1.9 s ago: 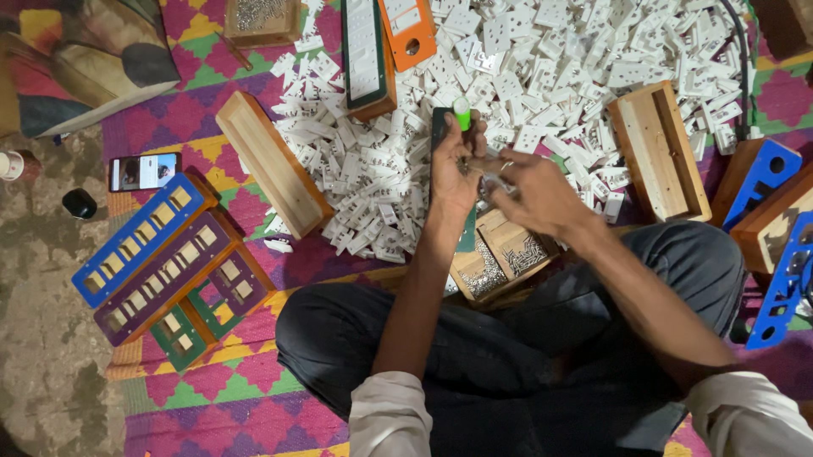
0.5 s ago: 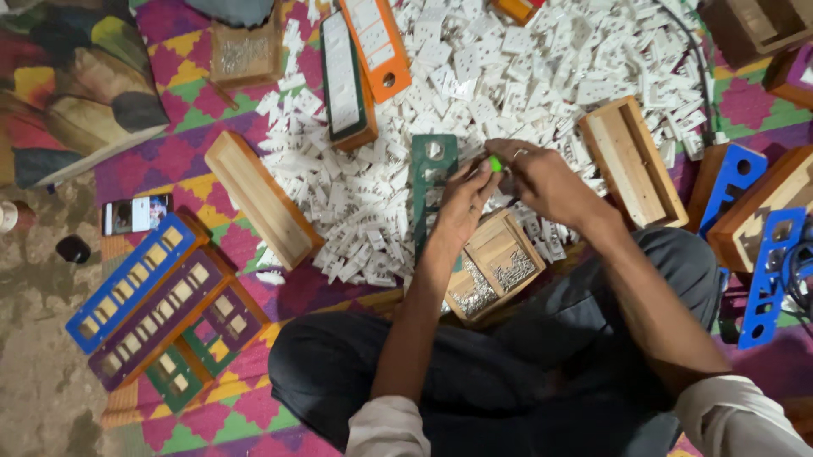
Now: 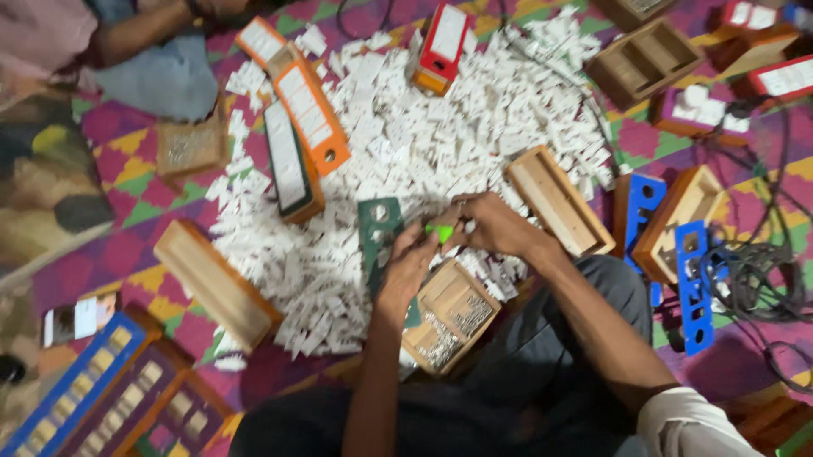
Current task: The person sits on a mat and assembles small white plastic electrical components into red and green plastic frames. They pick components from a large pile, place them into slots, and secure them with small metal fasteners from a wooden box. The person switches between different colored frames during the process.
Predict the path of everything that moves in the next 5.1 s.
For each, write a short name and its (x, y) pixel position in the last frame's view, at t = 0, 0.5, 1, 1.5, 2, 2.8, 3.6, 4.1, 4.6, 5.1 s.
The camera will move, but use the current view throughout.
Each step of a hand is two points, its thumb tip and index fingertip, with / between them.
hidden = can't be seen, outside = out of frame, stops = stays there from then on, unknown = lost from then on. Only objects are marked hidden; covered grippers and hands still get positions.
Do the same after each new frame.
small bright green tube: (440, 232) (427, 223) (468, 181) (492, 205) (489, 211) hidden outside stops
left hand: (434, 234)/(436, 216) (417, 236)/(416, 216) (395, 213)/(411, 216) (386, 210)/(405, 213) (328, 202)/(340, 212) (309, 207)/(330, 218) (350, 198)/(366, 213) (372, 183)/(396, 200) (352, 216)/(398, 222) (368, 220)/(395, 202)
right hand: (445, 247)/(432, 223) (421, 234)/(410, 220) (463, 177)/(447, 167) (479, 172)/(467, 205) (457, 208)/(474, 219) outside (392, 242)/(378, 215) unknown

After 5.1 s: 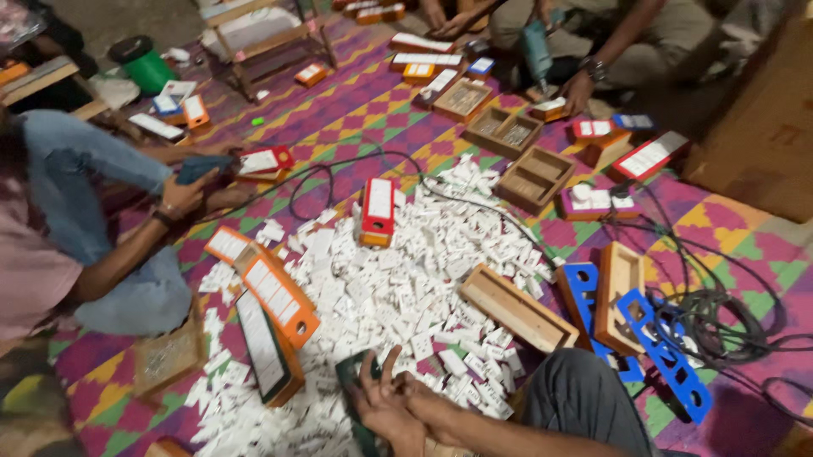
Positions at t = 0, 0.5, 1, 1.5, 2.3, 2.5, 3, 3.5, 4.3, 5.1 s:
left hand: (353, 381)/(374, 354) (343, 383)/(384, 358) (345, 388)/(361, 352) (327, 392)/(344, 352) (328, 386)/(359, 348) (325, 390)/(352, 348) (341, 382)/(350, 369) (322, 388)/(351, 347) (328, 381)/(349, 347) (341, 376)/(377, 366)

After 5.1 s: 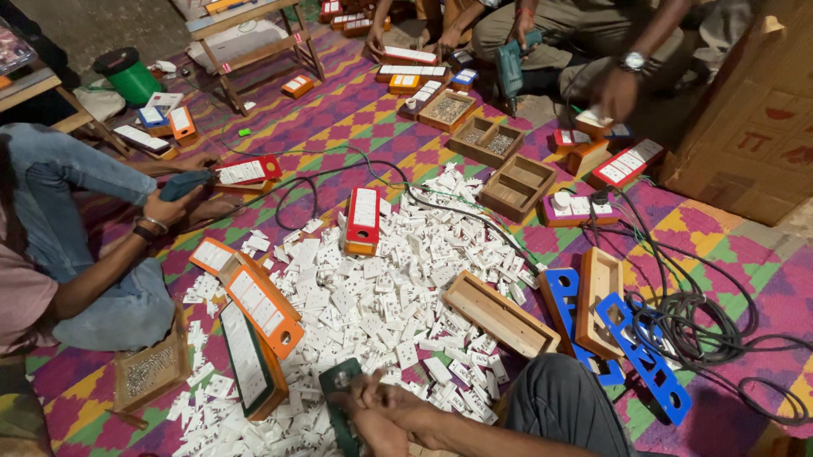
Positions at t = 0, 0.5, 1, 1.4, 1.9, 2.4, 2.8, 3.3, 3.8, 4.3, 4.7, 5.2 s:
left hand: (331, 395)/(368, 385) (310, 410)/(352, 375) (345, 395)/(355, 367) (327, 404)/(340, 366) (322, 395)/(332, 373) (320, 406)/(350, 411) (348, 392)/(366, 401) (347, 394)/(381, 391) (348, 397)/(373, 396) (332, 398)/(359, 388) (332, 394)/(361, 393) (321, 400)/(350, 362)
right hand: (370, 408)/(367, 401) (373, 415)/(363, 396) (374, 394)/(372, 397) (380, 406)/(375, 398) (374, 413)/(369, 408) (370, 429)/(364, 414) (380, 414)/(374, 390) (383, 409)/(377, 398) (379, 413)/(370, 400) (381, 422)/(371, 397) (377, 417)/(368, 397) (381, 414)/(369, 389)

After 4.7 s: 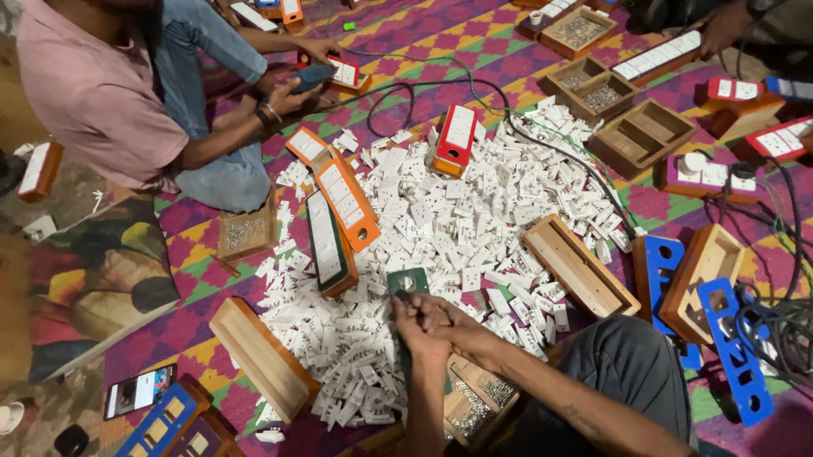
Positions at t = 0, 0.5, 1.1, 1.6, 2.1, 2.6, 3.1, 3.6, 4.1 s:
left hand: (391, 294)/(418, 300) (382, 296)/(413, 270) (404, 284)/(411, 268) (389, 293)/(417, 306) (387, 299)/(415, 275) (388, 297)/(401, 273) (397, 293)/(420, 290) (398, 294)/(429, 304) (399, 292)/(423, 274)

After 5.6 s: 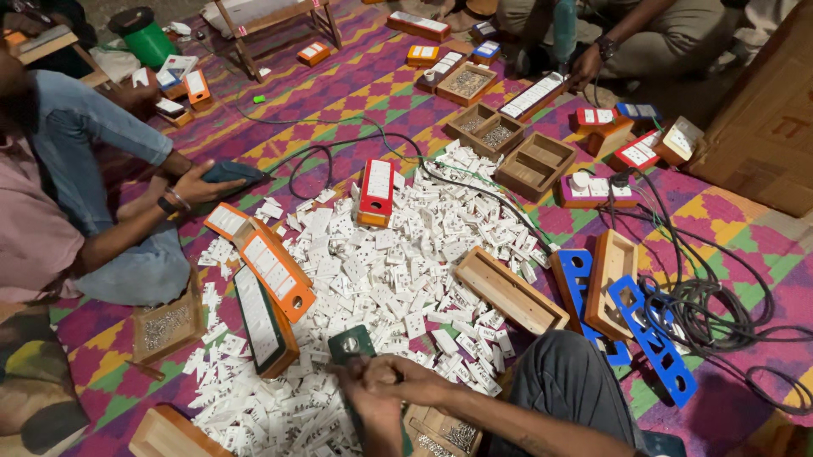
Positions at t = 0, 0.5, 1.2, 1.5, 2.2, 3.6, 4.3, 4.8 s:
left hand: (330, 365)/(360, 367) (325, 373)/(359, 341) (318, 378)/(344, 339) (352, 357)/(348, 334) (328, 327)/(344, 306) (311, 364)/(348, 315) (324, 354)/(357, 322) (373, 346)/(416, 317)
right hand: (373, 390)/(371, 372) (383, 381)/(371, 362) (384, 381)/(373, 355) (386, 356)/(378, 365) (381, 385)/(365, 351) (387, 403)/(373, 330) (363, 423)/(352, 368) (430, 319)/(395, 331)

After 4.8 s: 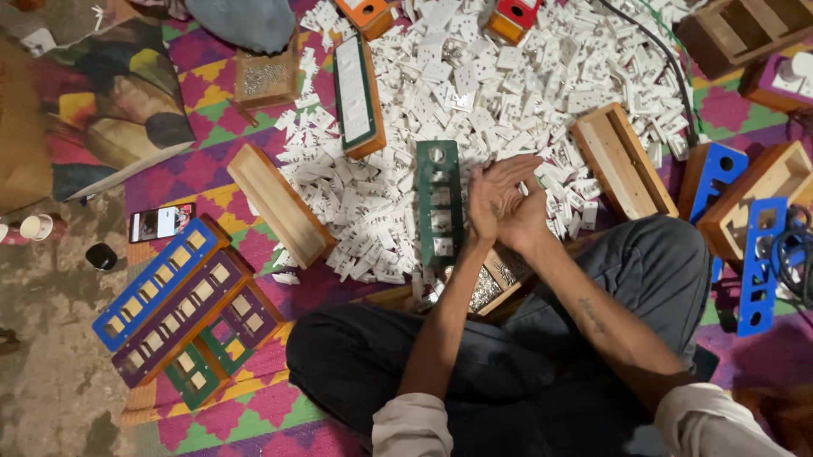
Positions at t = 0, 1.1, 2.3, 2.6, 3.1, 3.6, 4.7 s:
dark green switch plate with cutouts: (440, 203) (440, 203) (440, 203) (440, 203) (440, 203) (440, 203) (475, 174)
left hand: (468, 169)/(524, 158) (531, 192)/(489, 149) (422, 170)/(416, 171) (427, 173)/(414, 172) (415, 158)/(399, 158) (430, 172)/(397, 182) (481, 167)/(450, 170)
right hand: (531, 168)/(490, 165) (567, 147)/(524, 132) (524, 241)/(457, 304) (454, 212)/(414, 227) (420, 163)/(400, 162) (502, 172)/(503, 159) (544, 211)/(512, 213)

